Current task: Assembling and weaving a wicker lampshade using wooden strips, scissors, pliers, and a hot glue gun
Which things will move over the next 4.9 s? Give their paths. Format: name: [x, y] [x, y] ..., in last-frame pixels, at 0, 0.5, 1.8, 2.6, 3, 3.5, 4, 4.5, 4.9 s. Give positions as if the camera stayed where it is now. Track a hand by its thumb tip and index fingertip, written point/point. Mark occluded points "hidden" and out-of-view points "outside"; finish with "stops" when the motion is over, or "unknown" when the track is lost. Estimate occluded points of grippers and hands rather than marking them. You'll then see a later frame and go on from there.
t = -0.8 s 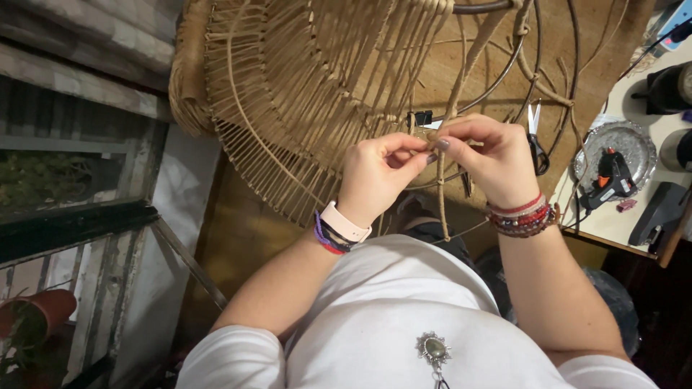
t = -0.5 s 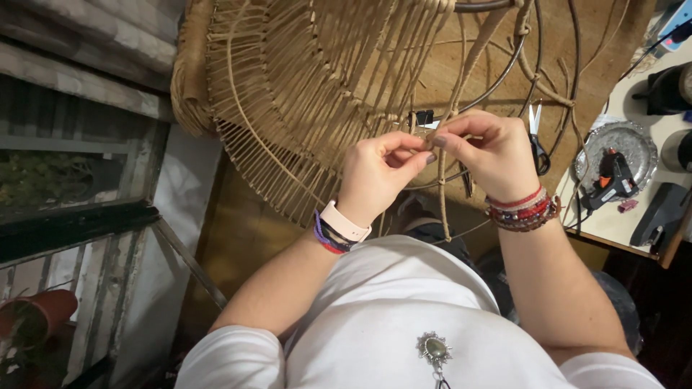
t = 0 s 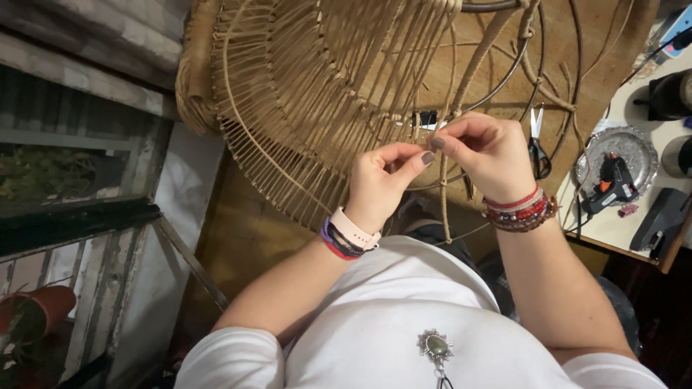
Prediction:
yellow and black needle-nose pliers: hidden hidden [491, 149] [468, 151] [453, 150] [451, 156] [460, 160] [466, 157] [469, 158]
long loose wicker strand: [228, 89] [230, 87] outside [251, 58] [251, 78] [228, 81] [233, 78] [231, 68] [239, 61]
left hand: [431, 155]/[427, 150] [429, 154]/[425, 153] [394, 157]/[394, 157] [403, 152]/[402, 156] [401, 157]/[401, 158] [388, 157]/[393, 144] [398, 160]/[400, 166] [384, 157]/[395, 154] [376, 160]/[397, 153]
right hand: [432, 142]/[434, 142] [432, 139]/[434, 142] [476, 172]/[499, 166] [492, 177]/[477, 137] [478, 165]/[469, 144] [476, 173]/[472, 154] [479, 179]/[473, 154] [484, 177]/[476, 150] [489, 177]/[481, 152]

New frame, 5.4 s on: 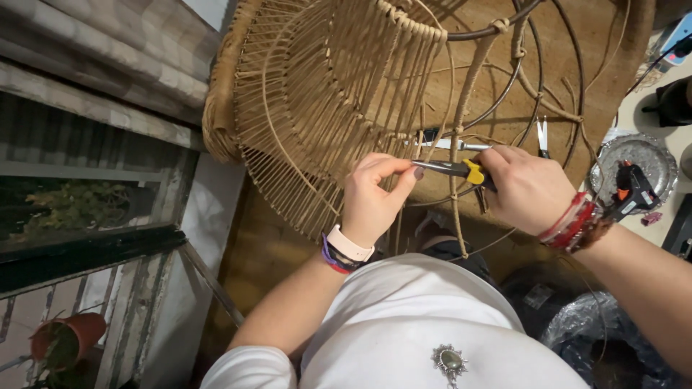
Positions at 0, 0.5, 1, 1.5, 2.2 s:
long loose wicker strand: [265, 95] [258, 95] [257, 95] [258, 91] [272, 82]
left hand: [413, 170]/[412, 167] [413, 172]/[411, 169] [417, 174]/[415, 171] [421, 175]/[415, 174] [432, 174]/[434, 163]

